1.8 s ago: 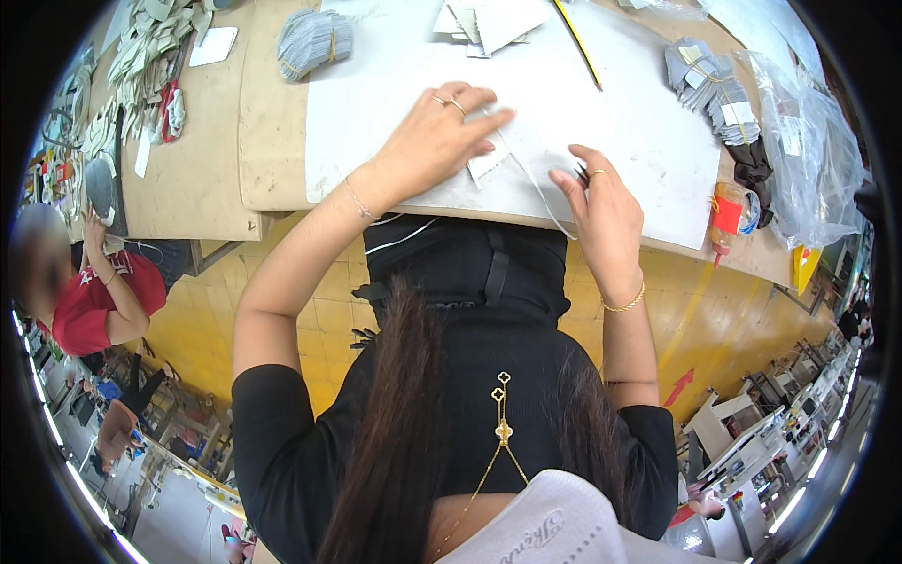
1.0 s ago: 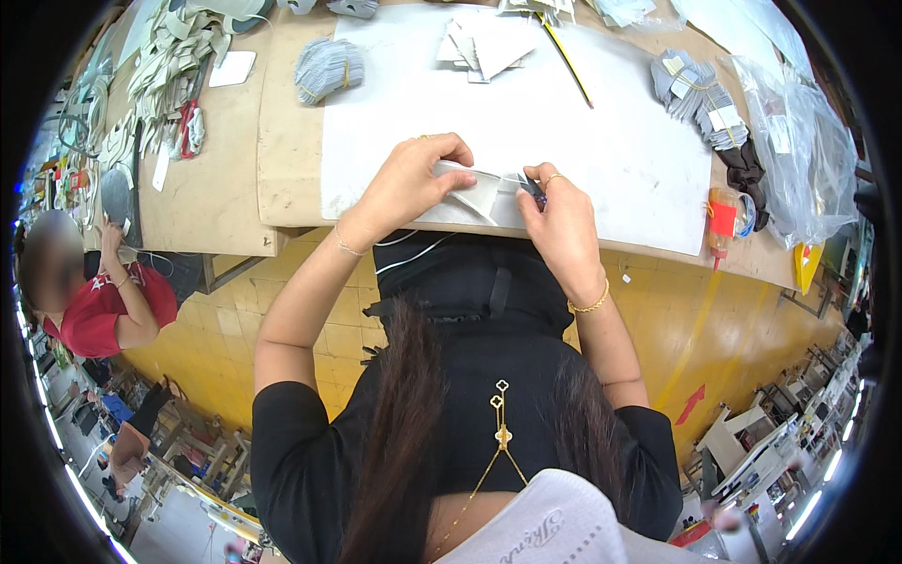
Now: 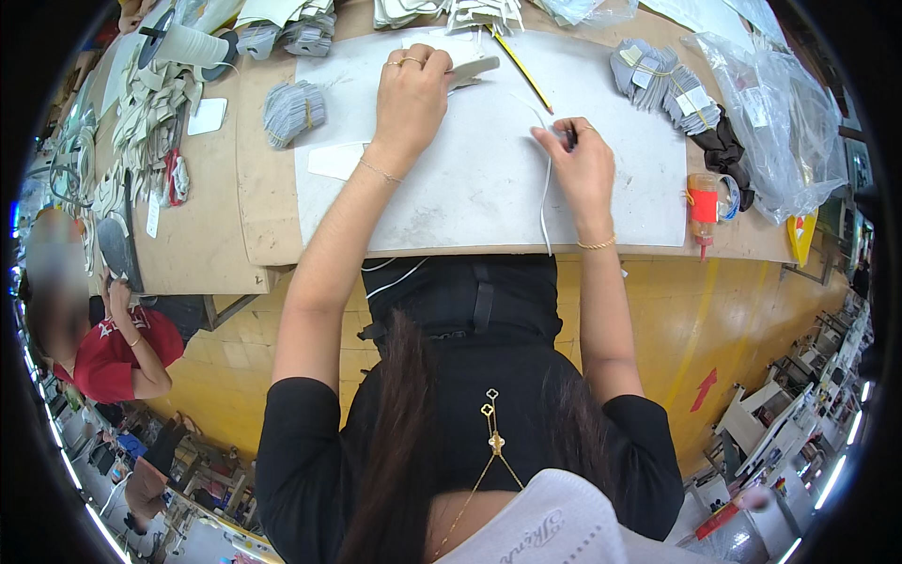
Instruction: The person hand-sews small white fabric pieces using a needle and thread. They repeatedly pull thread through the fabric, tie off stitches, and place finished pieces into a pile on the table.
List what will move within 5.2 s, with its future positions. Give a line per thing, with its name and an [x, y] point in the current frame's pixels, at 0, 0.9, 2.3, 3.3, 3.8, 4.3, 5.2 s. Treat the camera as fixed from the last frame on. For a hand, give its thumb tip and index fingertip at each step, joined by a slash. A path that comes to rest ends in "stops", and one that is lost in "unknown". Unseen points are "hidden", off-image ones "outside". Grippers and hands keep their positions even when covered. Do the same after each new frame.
dark thread snips: [569, 137] [501, 168] [530, 173] [526, 208] [541, 182] [535, 208] [524, 223]
long thin white tape: [544, 202] [524, 227] [547, 236] [542, 247] [552, 237] [508, 186] [496, 184]
white fabric piece: [468, 69] [463, 197] [468, 192] [490, 211] stops
left hand: [457, 72]/[444, 59] [450, 220]/[452, 197] [461, 213]/[476, 179] [479, 196]/[494, 175] [477, 201]/[479, 177] stops
right hand: [544, 130]/[563, 130] [475, 176]/[489, 179] [509, 176]/[528, 174] [542, 200]/[518, 180] [509, 185]/[519, 173] [515, 200]/[517, 181] [532, 211]/[510, 188]

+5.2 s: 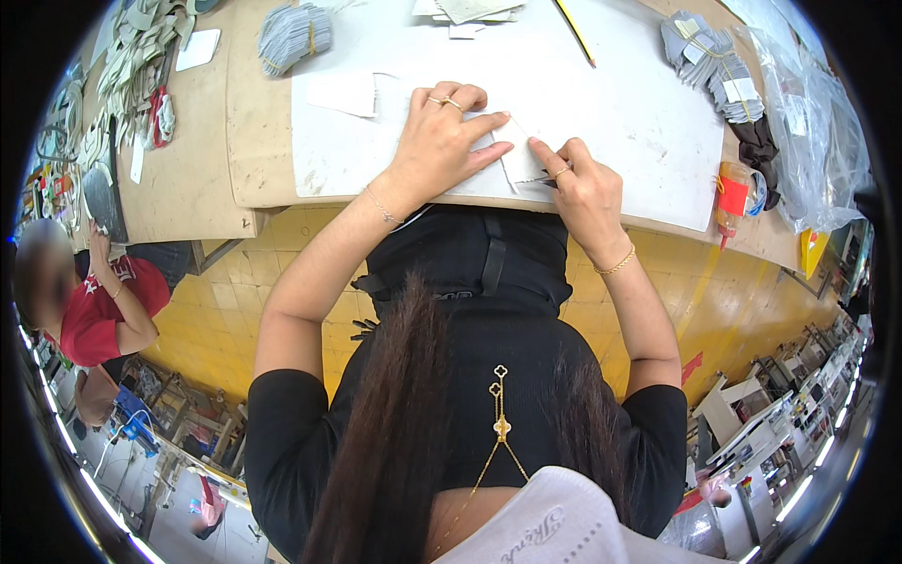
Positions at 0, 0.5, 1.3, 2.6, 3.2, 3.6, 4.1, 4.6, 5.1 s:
dark thread snips: [547, 179] [511, 153] [541, 178] [591, 144] [646, 92] [616, 66] [708, 194] [515, 118] [497, 110]
long thin white tape: [521, 133] [411, 222] [404, 225] [571, 198] [583, 152] [581, 148] [621, 197] [463, 119] [541, 187]
white fabric piece: [513, 157] [497, 146] [494, 132] [341, 104] [331, 93] [325, 86] stops
white fabric piece: [476, 7] [476, 7] [476, 7] [476, 7] outside outside [505, 88] [475, 147] [474, 152]
left hand: [501, 146]/[503, 121] [480, 143]/[500, 116] [474, 133]/[487, 101] [350, 90]/[333, 73] [459, 3]/outside [461, 8]/outside [479, 87]/[466, 77] [452, 158]/[452, 135] [457, 162]/[454, 140]
right hand: [557, 167]/[536, 139] [530, 143]/[508, 121] [552, 173]/[527, 145] [576, 141]/[586, 133] [607, 59]/[620, 66] [586, 50]/[594, 57] [723, 145]/[714, 140] [480, 122]/[486, 134] [469, 122]/[481, 135]

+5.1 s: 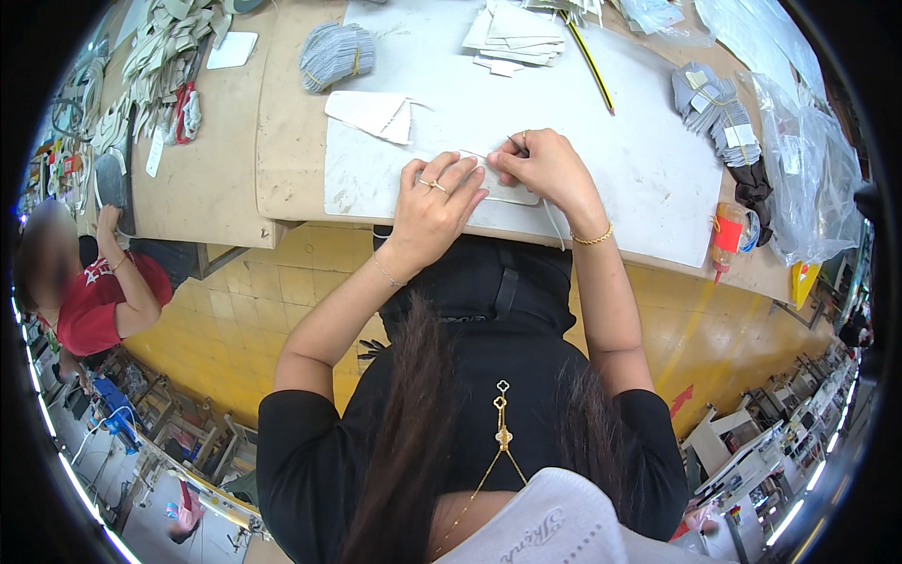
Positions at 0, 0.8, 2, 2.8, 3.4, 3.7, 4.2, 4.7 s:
dark thread snips: [519, 148] [565, 183] hidden hidden [568, 143] [567, 163] [542, 146] [549, 208]
long thin white tape: [554, 223] [566, 234] [562, 237] [559, 241] [558, 216] [555, 222] [562, 205] [532, 233]
white fabric piece: [496, 186] [502, 183] [531, 174] [532, 179] [526, 186] [530, 188] stops
left hand: [477, 194]/[478, 173] [475, 192]/[481, 165] [505, 185]/[523, 168] [507, 192]/[522, 175] [508, 174]/[521, 151] [508, 187]/[514, 163] stops
right hand: [493, 158]/[502, 170] [537, 179]/[547, 195] [552, 166]/[551, 156] [561, 193]/[550, 166] [550, 131]/[547, 114] [542, 156]/[548, 154] [533, 136]/[552, 148] [553, 195]/[537, 170]

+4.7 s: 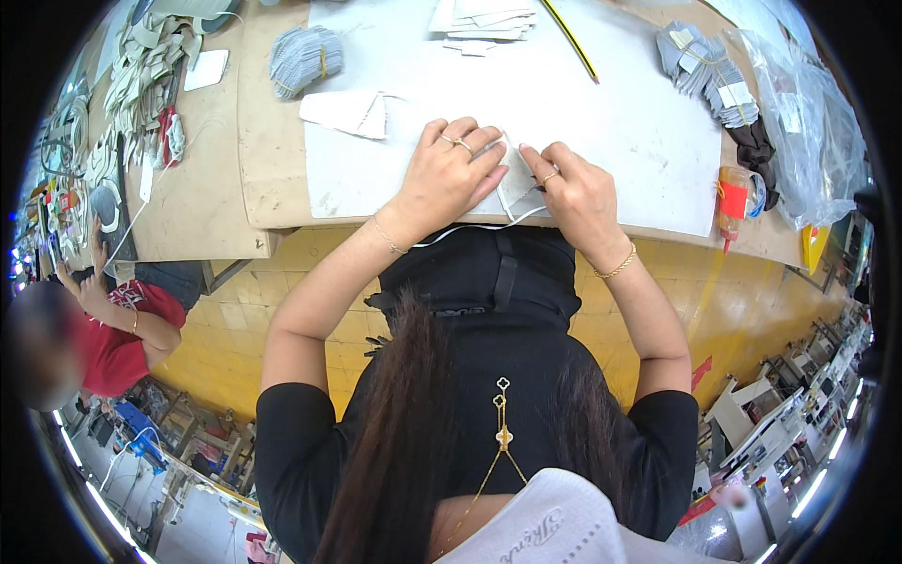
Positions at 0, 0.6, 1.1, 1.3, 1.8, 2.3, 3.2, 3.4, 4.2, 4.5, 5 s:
dark thread snips: [541, 188] [537, 189] [509, 161] [534, 181] [529, 187] [550, 188] [533, 161] [530, 157] [533, 156] [533, 157] [527, 160]
white fabric piece: [514, 175] [516, 180] [494, 161] [495, 154] [490, 158] [493, 177] [485, 174] [488, 171] [496, 173] stops
left hand: [498, 170]/[500, 148] [495, 169]/[504, 140] [479, 151]/[493, 119] [480, 152]/[492, 117] [475, 148]/[491, 122] [483, 161]/[476, 148] [475, 158]/[465, 145] [476, 159]/[467, 141] [481, 177]/[486, 145] [475, 180]/[495, 149] [476, 182]/[501, 149]
right hand: [544, 173]/[524, 149] [537, 181]/[528, 152] [514, 151]/[498, 127] [532, 172]/[517, 149] [532, 176]/[524, 153] [548, 196]/[557, 175] [527, 163]/[535, 152] [528, 158]/[534, 146] [528, 160]/[538, 147] [533, 161]/[538, 146] [525, 169]/[533, 150]

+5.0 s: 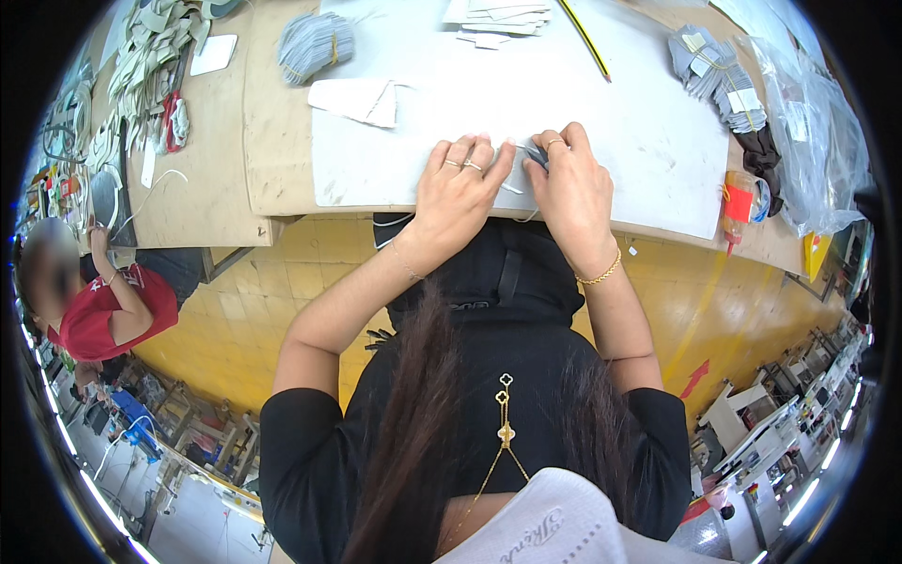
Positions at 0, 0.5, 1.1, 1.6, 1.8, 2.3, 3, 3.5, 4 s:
dark thread snips: [536, 155] [545, 162] [549, 187] [588, 168] [572, 194] [662, 211] [794, 318] [513, 70] [589, 122]
long thin white tape: [531, 216] [533, 220] [533, 220] [541, 198] [534, 211] [584, 200] [633, 266] [439, 242] [444, 243]
white fabric piece: [507, 172] [501, 167] [512, 191] [477, 179] [340, 109] [292, 125] stops
white fabric piece: hidden hidden hidden hidden hidden hidden outside outside [493, 155]
left hand: [483, 176]/[510, 143] [495, 158]/[498, 133] [501, 170]/[494, 160] [455, 146]/[453, 137] [316, 91]/[315, 84] outside [487, 6]/outside outside [511, 129]/[490, 105]
right hand: [533, 164]/[542, 145] [535, 167]/[551, 145] [547, 195]/[556, 173] [558, 163]/[584, 149] [542, 198]/[569, 204] [685, 160]/[680, 168] [828, 313]/[820, 301] [518, 71]/[519, 66] [559, 107]/[566, 102]

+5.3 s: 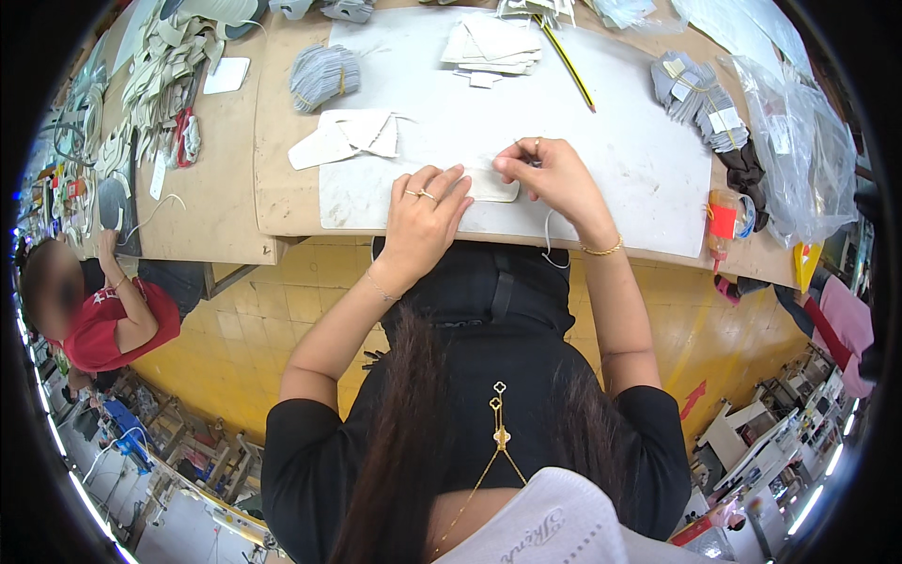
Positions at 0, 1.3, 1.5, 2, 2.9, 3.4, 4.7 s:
dark thread snips: [531, 162] [548, 183] [540, 204] [530, 208] [551, 203] [546, 210] [529, 153]
long thin white tape: [547, 234] [548, 242] [549, 245] [550, 246] [547, 256] [545, 253] [574, 236]
white fabric piece: [483, 185] [487, 186] [488, 187] [489, 186] [509, 195] [510, 195] [505, 188]
left hand: [463, 201]/[469, 179] [462, 202]/[474, 165] [464, 201]/[475, 161] [465, 201]/[479, 166] [495, 210]/[510, 182] [497, 208]/[511, 181] [484, 193]/[488, 169]
right hand: [496, 161]/[499, 167] [528, 181]/[541, 179] [539, 197]/[527, 180] [540, 204]/[519, 180] [548, 205]/[549, 187] [535, 205]/[534, 182] [507, 151]/[507, 139]

